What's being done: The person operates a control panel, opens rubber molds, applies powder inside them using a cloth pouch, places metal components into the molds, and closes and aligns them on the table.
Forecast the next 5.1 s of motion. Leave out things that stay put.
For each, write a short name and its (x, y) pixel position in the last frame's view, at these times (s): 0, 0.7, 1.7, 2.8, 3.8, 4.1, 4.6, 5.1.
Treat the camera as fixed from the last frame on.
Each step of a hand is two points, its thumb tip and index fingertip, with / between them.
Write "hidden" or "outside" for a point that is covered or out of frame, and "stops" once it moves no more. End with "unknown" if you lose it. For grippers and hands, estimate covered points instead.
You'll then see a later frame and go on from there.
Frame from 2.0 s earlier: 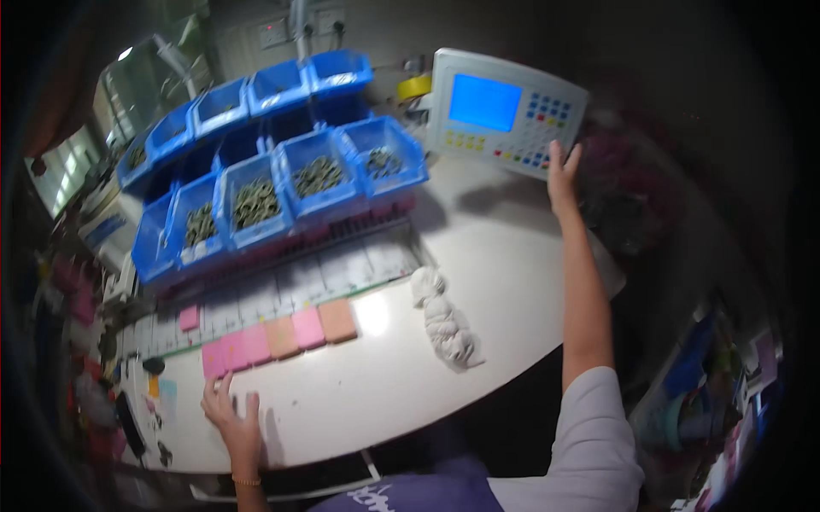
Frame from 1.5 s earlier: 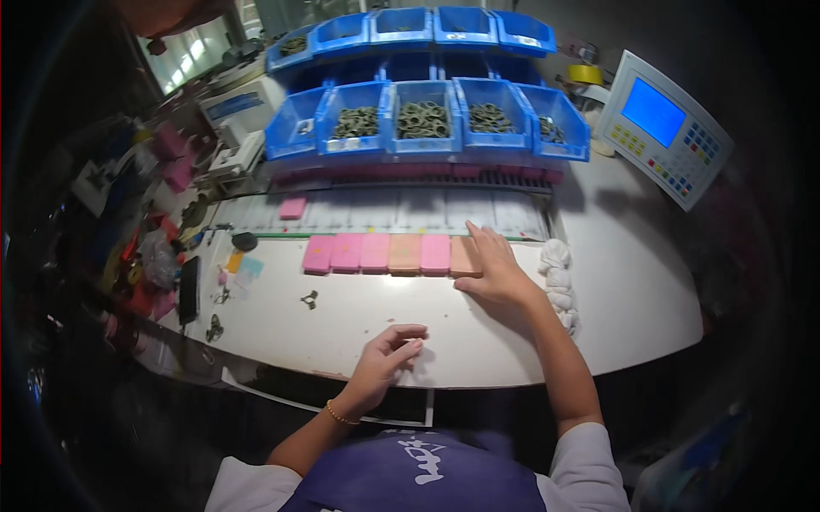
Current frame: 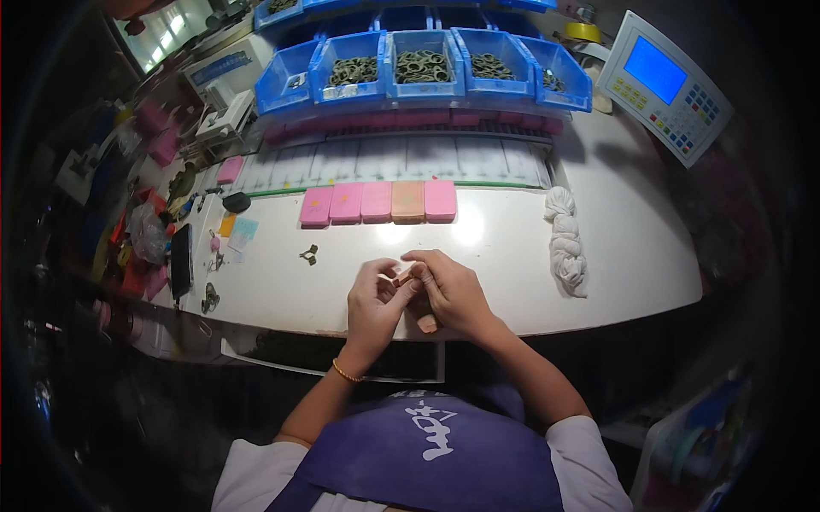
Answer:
white knotted cloth powder pouch: (565, 242) (565, 242) (565, 242) (489, 249) (563, 261) stops
orange rubber mold: (416, 294) (442, 291) (426, 271) (437, 288) (401, 282) (366, 202) (234, 165) (234, 165)
dark green Y-shaped casting: hidden hidden (453, 262) hidden (498, 244) (503, 238) (473, 245) (426, 271)
left hand: (408, 275)/(395, 279) (433, 276)/(437, 278) (421, 282)/(406, 248) (450, 333)/(407, 245) (415, 298)/(410, 269) (374, 216)/(360, 200) (385, 227)/(383, 221) (434, 282)/(440, 275)
right hand: (414, 273)/(410, 257) (445, 284)/(451, 279) (470, 276)/(464, 284) (499, 272)/(485, 235) (503, 260)/(520, 256) (512, 253)/(518, 253) (490, 265)/(491, 264) (438, 295)/(441, 288)

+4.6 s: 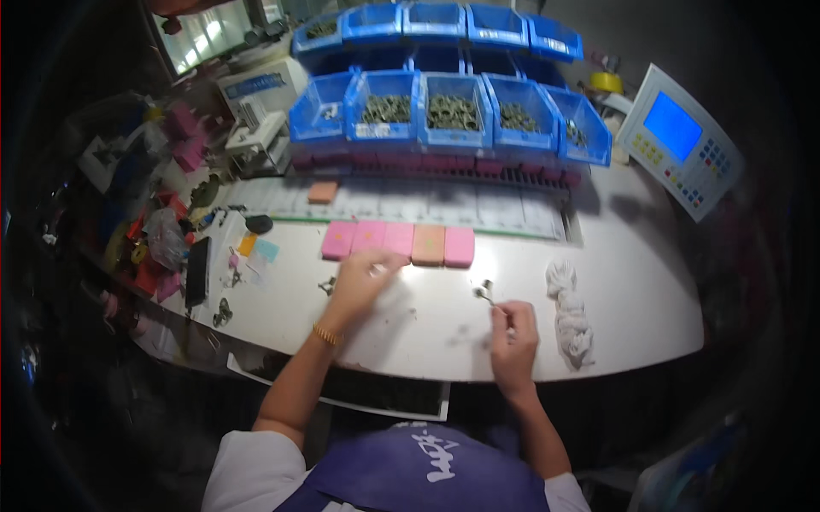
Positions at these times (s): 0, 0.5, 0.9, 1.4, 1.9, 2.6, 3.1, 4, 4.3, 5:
pink rubber mold: (459, 246) (459, 246) (459, 246) (455, 245) (449, 335) (456, 322) (439, 322) (463, 319) (453, 317) (463, 318)
dark green Y-shaped casting: (484, 292) (438, 315) (367, 290) (328, 285) stops
dark green Y-shaped casting: hidden hidden hidden hidden hidden hidden (428, 309) (456, 320) (464, 323) (485, 287)
left hand: (399, 266)/(398, 260) (443, 325)/(450, 319) (368, 298)/(372, 309) (388, 309)/(396, 329) (449, 351)/(450, 312) (441, 357)/(436, 323) (414, 307)/(408, 313) (465, 331)/(460, 326) (431, 309)/(423, 315) (444, 329)/(446, 299)
right hand: (499, 311)/(499, 310) (446, 338)/(450, 332) (407, 389)/(421, 400) (448, 265)/(457, 209) (445, 341)/(447, 306) (455, 291)/(452, 292) (453, 348)/(453, 293) (471, 327)/(475, 322) (470, 323)/(476, 327) (497, 285)/(500, 293)

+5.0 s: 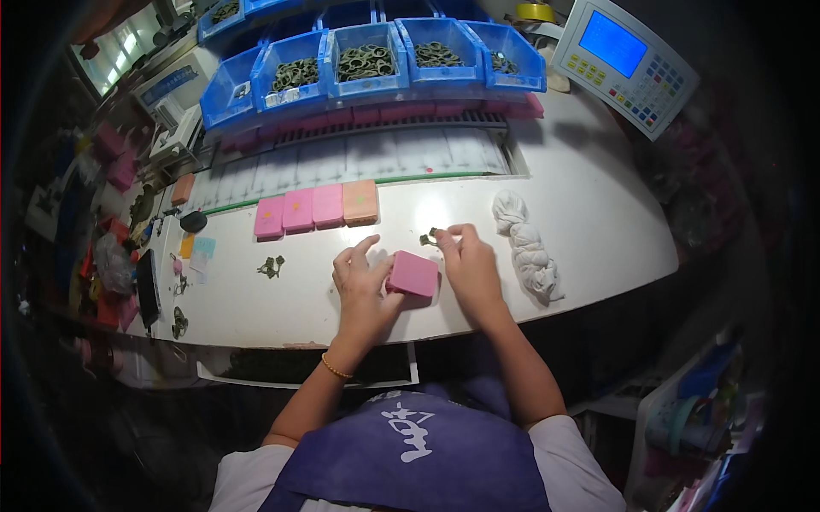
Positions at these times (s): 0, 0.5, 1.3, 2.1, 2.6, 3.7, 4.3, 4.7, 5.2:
white knotted cloth powder pouch: (527, 247) (527, 247) (442, 273) (515, 249) stops
pink rubber mold: (413, 275) (399, 281) (398, 279) (395, 279) (348, 287) (167, 202) stops
dark green Y-shaped casting: (430, 238) (426, 239) (426, 239) (426, 239) (426, 239) (415, 238) (380, 271) (326, 268) hidden
left hand: (398, 290)/(393, 258) (408, 297)/(394, 261) (420, 319)/(375, 236) (411, 286)/(399, 251) (365, 288)/(350, 266) (350, 228)/(339, 213) (393, 279)/(402, 272) (332, 272)/(340, 291) (388, 202)/(358, 196)
right hand: (444, 234)/(450, 242) (429, 299)/(441, 267) (460, 297)/(438, 265) (419, 300)/(426, 249) (449, 253)/(459, 238) (429, 250)/(439, 251) (398, 291)/(399, 287) (375, 353)/(384, 363) (369, 365)/(387, 366)

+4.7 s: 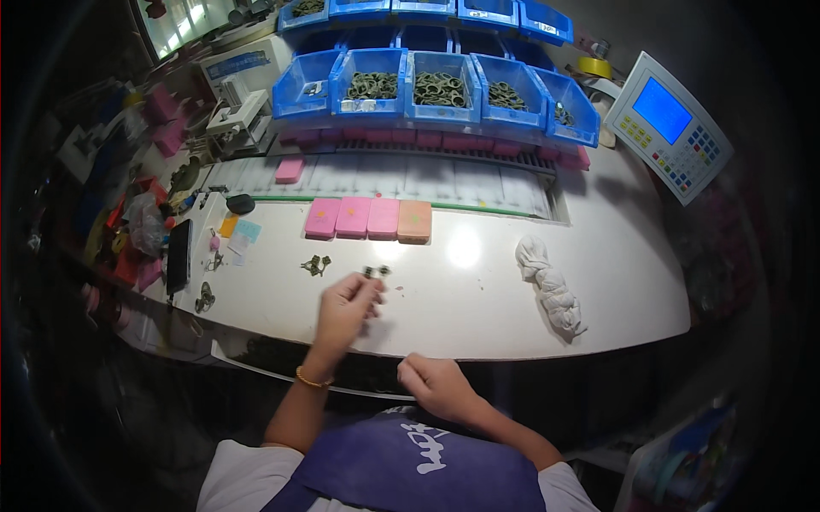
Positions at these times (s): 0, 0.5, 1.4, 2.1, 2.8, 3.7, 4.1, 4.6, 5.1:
white knotted cloth powder pouch: (550, 288) (550, 288) (550, 288) (550, 288) (550, 288) (446, 294) (508, 256) (551, 279) (551, 279)
orange rubber mold: (414, 221) (406, 218) (464, 302) (454, 300) (429, 289) (427, 277) (431, 283) (434, 303) (399, 277)
dark green Y-shaped casting: hidden hidden hidden hidden (454, 293) (471, 274) stops
left hand: (377, 279)/(381, 299) (438, 223)/(410, 212) (469, 321)/(463, 275) (443, 307)/(447, 276) (393, 276)/(388, 248) (437, 322)/(399, 243) (446, 323)/(397, 245) (433, 311)/(432, 294) (406, 293)/(403, 262)
right hand: (404, 364)/(408, 374) (394, 374)/(410, 378) (485, 296)/(457, 293) (471, 297)/(470, 283) (466, 292)/(464, 301) (446, 322)/(434, 289) (497, 280)/(495, 240) (443, 311)/(443, 289) (475, 287)/(483, 283)

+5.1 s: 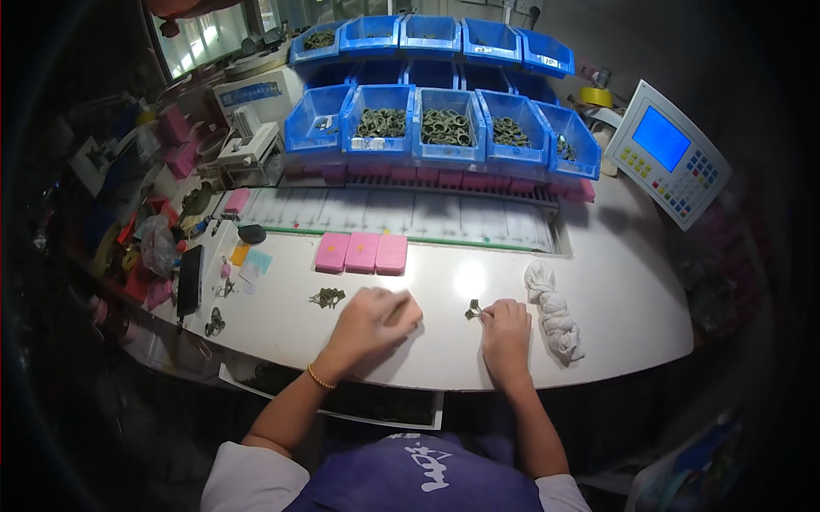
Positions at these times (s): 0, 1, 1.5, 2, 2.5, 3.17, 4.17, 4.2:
orange rubber mold: (405, 314) (386, 209) stops
pink rubber mold: (391, 253) (391, 253) (391, 253) (391, 253) (418, 293) (439, 307) (466, 298) (467, 296)
dark green Y-shaped casting: (474, 310) (441, 323) (432, 330) hidden hidden hidden hidden hidden
left hand: (411, 328)/(409, 298) (443, 337)/(450, 333) (434, 344)/(447, 342) (390, 250)/(368, 228) (432, 315)/(414, 278) (430, 319)/(422, 293) (458, 286)/(453, 267) (465, 286)/(459, 267)
right hand: (479, 321)/(486, 317) (442, 348)/(449, 341) (444, 362)/(432, 379) (396, 411)/(418, 416) (476, 315)/(487, 291) (472, 297)/(452, 301) (467, 312)/(462, 304) (467, 310)/(461, 302)

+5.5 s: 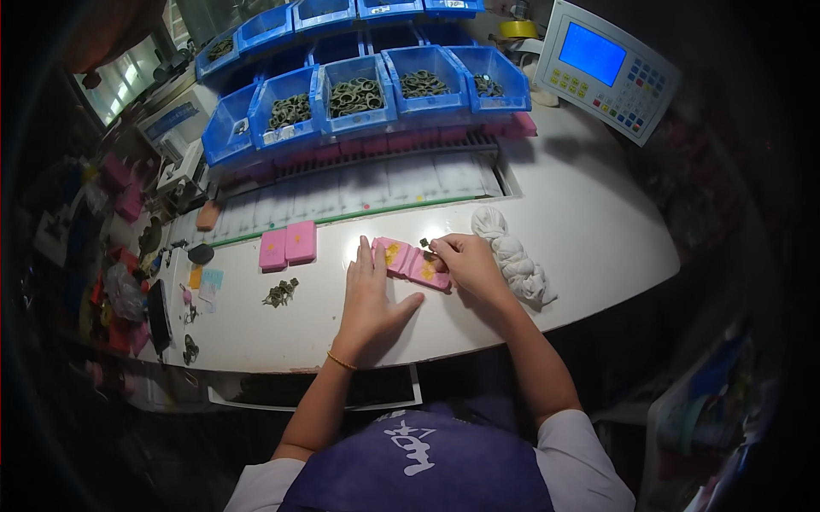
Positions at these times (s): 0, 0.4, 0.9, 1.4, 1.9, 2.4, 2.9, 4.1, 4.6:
white knotted cloth powder pouch: (514, 257) (514, 257) (483, 255) (415, 273) (542, 266) stops
pink rubber mold: (413, 264) (412, 269) (400, 289) (402, 295) (407, 283) (413, 288) (377, 291) (313, 196) (313, 196)
dark green Y-shaped casting: (428, 251) (443, 234) (443, 234) (443, 234) (443, 234) (443, 234) (447, 233) (379, 303) (282, 288)
left hand: (422, 299)/(376, 245) (430, 287)/(379, 242) (428, 323)/(368, 256) (432, 324)/(364, 255) (409, 301)/(359, 247) (406, 299)/(401, 287) (389, 306)/(377, 273) (392, 307)/(404, 303) (289, 287)/(300, 309)
right hand: (438, 241)/(434, 251) (438, 264)/(435, 250) (489, 269)/(477, 234) (424, 274)/(401, 258) (420, 318)/(432, 251) (419, 294)/(416, 280) (455, 242)/(464, 240) (397, 320)/(399, 319) (386, 380)/(405, 383)

